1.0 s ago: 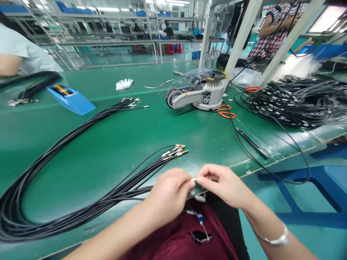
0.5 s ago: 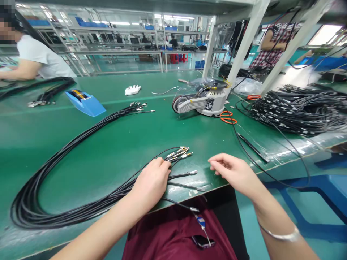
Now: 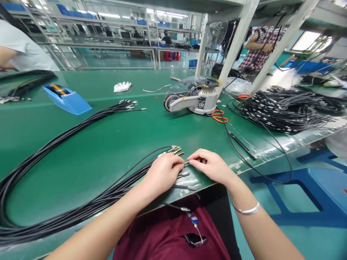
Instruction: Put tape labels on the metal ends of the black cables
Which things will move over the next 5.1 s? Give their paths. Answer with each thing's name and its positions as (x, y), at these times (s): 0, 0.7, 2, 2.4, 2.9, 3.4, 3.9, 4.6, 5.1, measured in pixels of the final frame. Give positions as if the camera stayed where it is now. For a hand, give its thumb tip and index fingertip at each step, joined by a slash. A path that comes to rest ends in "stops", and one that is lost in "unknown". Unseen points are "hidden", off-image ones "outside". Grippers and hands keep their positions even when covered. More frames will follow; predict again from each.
black cable with metal ends: hidden hidden (185, 158) (187, 164) (192, 166) (196, 172) (199, 199) hidden hidden
black cable with metal ends: hidden hidden hidden hidden hidden hidden (181, 155) (187, 159) (189, 160)
left hand: (183, 164)/(187, 167) (186, 167)/(188, 173) (180, 159)/(181, 164) (185, 168)/(185, 172) (191, 169)/(191, 175) (194, 173)/(194, 180) (182, 173)/(185, 172) (187, 163)/(188, 168) (187, 163)/(188, 171)
right hand: (191, 162)/(189, 163) (191, 165)/(192, 168) (189, 156)/(189, 157) (193, 162)/(193, 164) (196, 165)/(196, 168) (198, 170)/(199, 174) (206, 193)/(210, 201) (191, 157)/(191, 160) (191, 159)/(191, 162)

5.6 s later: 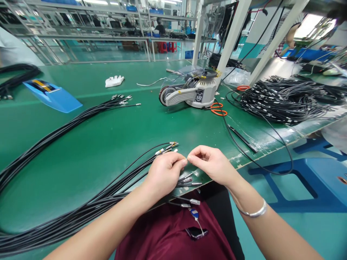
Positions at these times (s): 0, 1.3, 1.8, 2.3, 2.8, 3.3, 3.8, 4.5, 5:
black cable with metal ends: hidden (181, 158) (184, 162) (183, 164) (186, 169) hidden hidden hidden hidden
black cable with metal ends: hidden hidden hidden hidden (164, 153) (163, 153) (163, 159) (167, 161) (172, 178)
left hand: (184, 161)/(187, 169) (178, 160)/(180, 161) (183, 162)/(183, 167) (182, 164)/(183, 169) (159, 160)/(160, 159) (158, 160)/(161, 159) (160, 162)/(163, 167) (165, 165)/(166, 174) (161, 168)/(165, 170)
right hand: (189, 157)/(189, 160) (184, 156)/(185, 160) (186, 160)/(188, 162) (184, 162)/(186, 165) (196, 163)/(200, 174) (168, 157)/(166, 155) (166, 158)/(167, 160) (169, 162)/(171, 165) (175, 178)/(176, 182)

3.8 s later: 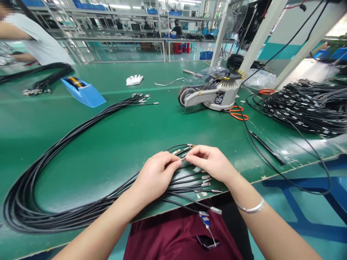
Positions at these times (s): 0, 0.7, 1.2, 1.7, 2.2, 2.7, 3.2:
black cable with metal ends: (183, 159) (186, 161) (192, 179) hidden hidden hidden hidden
left hand: (180, 162)/(182, 167) (185, 165)/(185, 174) (183, 168)/(185, 170) (186, 158)/(186, 163) (190, 161)/(190, 167) (189, 162)/(189, 168) (186, 150)/(184, 150)
right hand: (187, 158)/(187, 160) (189, 163)/(190, 166) (195, 180)/(196, 184) (196, 154)/(195, 156) (195, 158)/(196, 162) (193, 161)/(193, 165) (207, 155)/(204, 158)

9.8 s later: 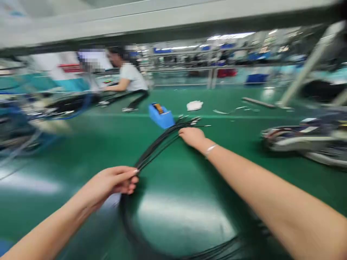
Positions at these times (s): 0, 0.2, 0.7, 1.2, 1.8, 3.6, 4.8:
black cable with metal ends: (138, 171) (124, 198) (127, 213) (145, 184) (182, 179) hidden hidden
left hand: (142, 168)/(142, 170) (119, 203)/(121, 206) (131, 171)/(137, 168) (119, 116)/(127, 114) (155, 143)/(156, 132) outside unknown
right hand: (188, 132)/(190, 130) (175, 139)/(174, 135) (132, 253)/outside (173, 225)/(163, 220) (233, 233)/(210, 210) outside unknown

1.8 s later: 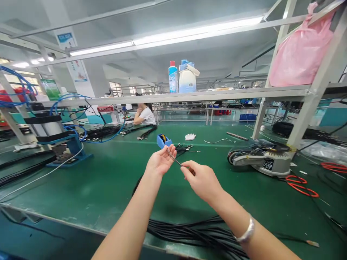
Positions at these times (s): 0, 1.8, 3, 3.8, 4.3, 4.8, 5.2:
black cable with metal ends: (175, 159) (183, 190) (182, 217) (181, 217) (173, 219) outside outside
left hand: (166, 148)/(167, 144) (191, 202)/(195, 194) outside outside outside (267, 222)/(263, 225) (272, 224)/(273, 223)
right hand: (187, 169)/(183, 169) (328, 259)/(316, 259) outside (303, 257)/outside outside (288, 229)/(282, 231) (283, 227)/(286, 236)

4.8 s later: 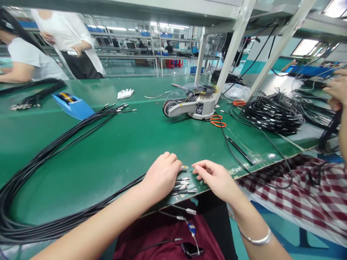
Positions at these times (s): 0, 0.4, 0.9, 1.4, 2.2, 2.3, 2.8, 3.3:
black cable with metal ends: (184, 168) (187, 170) (187, 175) hidden hidden hidden hidden hidden
black cable with metal ends: hidden hidden hidden (165, 168) (167, 175) (167, 176) (171, 178) hidden
left hand: (183, 168)/(181, 170) (182, 172)/(185, 168) (181, 180)/(184, 183) (162, 168)/(162, 170) (164, 177)/(166, 183) (164, 176)/(166, 182) (167, 174)/(169, 180) (169, 156)/(170, 161)
right hand: (196, 167)/(193, 169) (191, 170)/(192, 175) (188, 176)/(191, 182) (201, 171)/(200, 177) (170, 174)/(171, 178) (169, 175)/(170, 179) (174, 175)/(175, 179) (175, 153)/(175, 155)

